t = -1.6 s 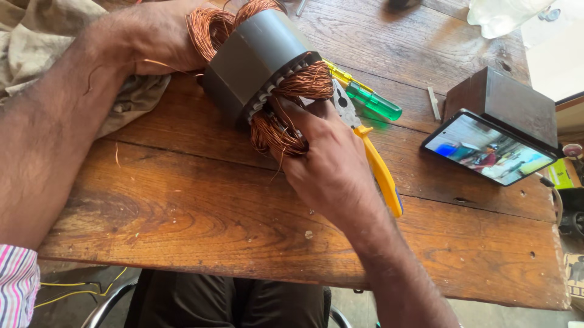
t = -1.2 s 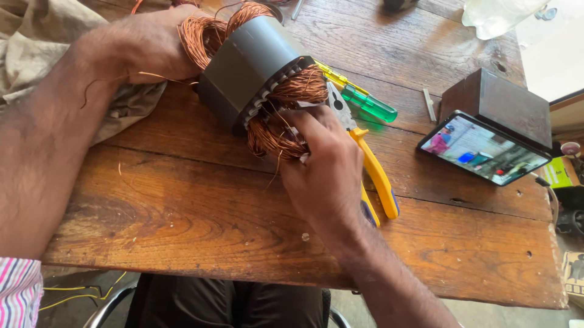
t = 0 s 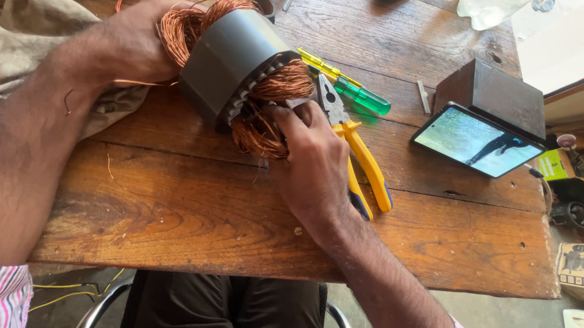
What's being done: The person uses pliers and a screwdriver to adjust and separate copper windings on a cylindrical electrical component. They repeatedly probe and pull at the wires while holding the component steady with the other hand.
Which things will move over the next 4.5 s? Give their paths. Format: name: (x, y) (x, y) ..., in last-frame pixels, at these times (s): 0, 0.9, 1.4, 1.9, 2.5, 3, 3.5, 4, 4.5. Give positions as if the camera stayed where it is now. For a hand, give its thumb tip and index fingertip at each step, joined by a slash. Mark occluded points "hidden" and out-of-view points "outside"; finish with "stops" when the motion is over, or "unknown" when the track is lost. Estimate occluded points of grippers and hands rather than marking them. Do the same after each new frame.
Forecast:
gray motor stator with copper windings: (238, 68) (222, 67) (228, 87) (231, 84) (232, 87) (234, 83) stops
left hand: (220, 68)/(234, 43) (202, 75)/(205, 68) (213, 83)/(215, 79) (212, 76)/(209, 77) (216, 82)/(217, 82) (215, 84)/(217, 82) (217, 84)/(219, 80) (211, 78)/(216, 72) (213, 74)/(217, 71)
right hand: (273, 150)/(269, 107) (253, 144)/(248, 120) (257, 152)/(257, 124) (260, 146)/(257, 120) (260, 155)/(250, 116) (252, 154)/(251, 113) (253, 156)/(254, 122) (252, 156)/(247, 114) (253, 157)/(254, 123)

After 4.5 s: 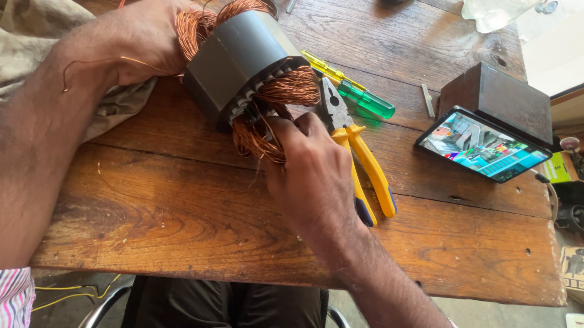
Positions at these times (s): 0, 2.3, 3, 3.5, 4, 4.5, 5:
gray motor stator with copper windings: (245, 68) (217, 46) (216, 25) (220, 22) (213, 27) stops
left hand: (221, 59)/(225, 56) (184, 10)/(183, 32) (200, 14)/(213, 6) (202, 13)/(212, 8) (185, 23)/(212, 4) (191, 24)/(213, 12) (194, 32)/(213, 23)
right hand: (270, 160)/(272, 119) (223, 133)/(243, 103) (224, 126)/(239, 71) (228, 124)/(242, 67) (226, 134)/(235, 63) (227, 137)/(228, 67) (225, 139)/(224, 61)

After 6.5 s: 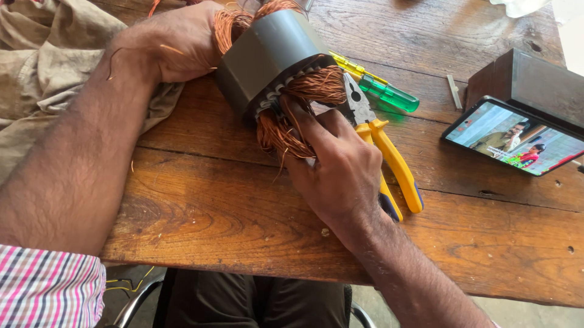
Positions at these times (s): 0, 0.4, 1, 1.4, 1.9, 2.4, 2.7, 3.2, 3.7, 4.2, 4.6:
left hand: (253, 62)/(263, 58) (254, 62)/(262, 56) (256, 65)/(262, 58) (254, 66)/(260, 58) (253, 66)/(258, 55) (259, 62)/(269, 49) (249, 68)/(260, 54) (250, 69)/(264, 52) (252, 67)/(269, 46) (252, 61)/(263, 44) (253, 66)/(267, 47)
right hand: (285, 150)/(290, 98) (285, 155)/(287, 99) (282, 148)/(287, 108) (296, 153)/(295, 107) (298, 154)/(299, 110) (302, 150)/(309, 114) (300, 146)/(307, 116) (296, 153)/(295, 105) (301, 155)/(288, 102) (297, 153)/(293, 121) (298, 154)/(295, 110)

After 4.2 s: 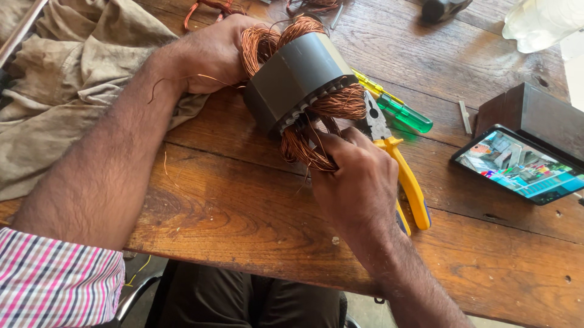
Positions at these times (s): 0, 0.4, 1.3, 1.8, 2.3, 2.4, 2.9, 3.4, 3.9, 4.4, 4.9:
gray motor stator with copper windings: (298, 85) (296, 86) (296, 87) (296, 84) (303, 82) (302, 81) (301, 81) (312, 93) (307, 97) stops
left hand: (278, 73)/(289, 58) (280, 78)/(294, 61) (269, 83)/(283, 63) (269, 79)/(276, 62) (283, 82)/(288, 68) (282, 81)/(286, 68) (289, 83)/(293, 75) (291, 86)/(296, 78) (290, 88)/(294, 79) (278, 91)/(286, 80) (283, 89)/(293, 78)
right hand: (313, 162)/(312, 132) (314, 163)/(317, 122) (314, 168)/(314, 121) (310, 165)/(311, 117) (310, 165)/(314, 114) (311, 165)/(316, 113) (319, 160)/(313, 127) (331, 169)/(327, 142) (320, 180)/(327, 140) (336, 170)/(332, 136) (319, 186)/(326, 138)

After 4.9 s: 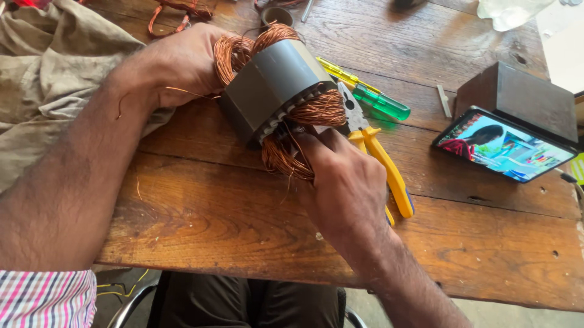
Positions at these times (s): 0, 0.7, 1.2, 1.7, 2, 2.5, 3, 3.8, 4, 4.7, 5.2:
left hand: (255, 84)/(264, 73) (256, 81)/(253, 78) (246, 83)/(241, 83) (252, 92)/(250, 90) (252, 91)/(250, 86) (249, 97)/(259, 84) (250, 105)/(264, 87) (260, 88)/(267, 75) (261, 86)/(267, 74) (261, 92)/(278, 58) (263, 95)/(280, 62)
right hand: (299, 181)/(300, 132) (300, 182)/(302, 135) (296, 181)/(316, 179) (287, 185)/(294, 145) (291, 179)/(301, 145) (290, 154)/(346, 105) (299, 141)/(335, 105) (286, 137)/(329, 111) (283, 140)/(328, 118) (293, 137)/(328, 115) (292, 139)/(338, 107)

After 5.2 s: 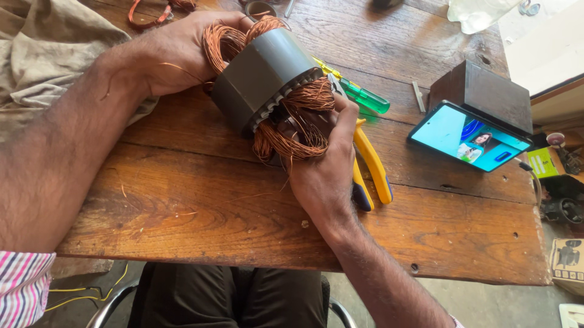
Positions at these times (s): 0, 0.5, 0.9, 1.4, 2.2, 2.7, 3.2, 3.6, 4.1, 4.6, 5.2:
left hand: (250, 81)/(266, 48) (248, 78)/(268, 49) (249, 75)/(265, 51) (250, 77)/(264, 51) (245, 80)/(263, 56) (249, 73)/(265, 58) (245, 81)/(265, 56) (245, 78)/(260, 55) (246, 76)/(262, 45) (251, 73)/(257, 52) (237, 74)/(238, 69)
right hand: (280, 124)/(325, 92) (287, 141)/(293, 115) (278, 136)/(284, 120) (303, 138)/(275, 104) (300, 147)/(282, 121) (299, 161)/(291, 120) (298, 136)/(299, 118) (301, 152)/(290, 113) (295, 155)/(286, 117) (286, 150)/(287, 119) (303, 142)/(296, 123)

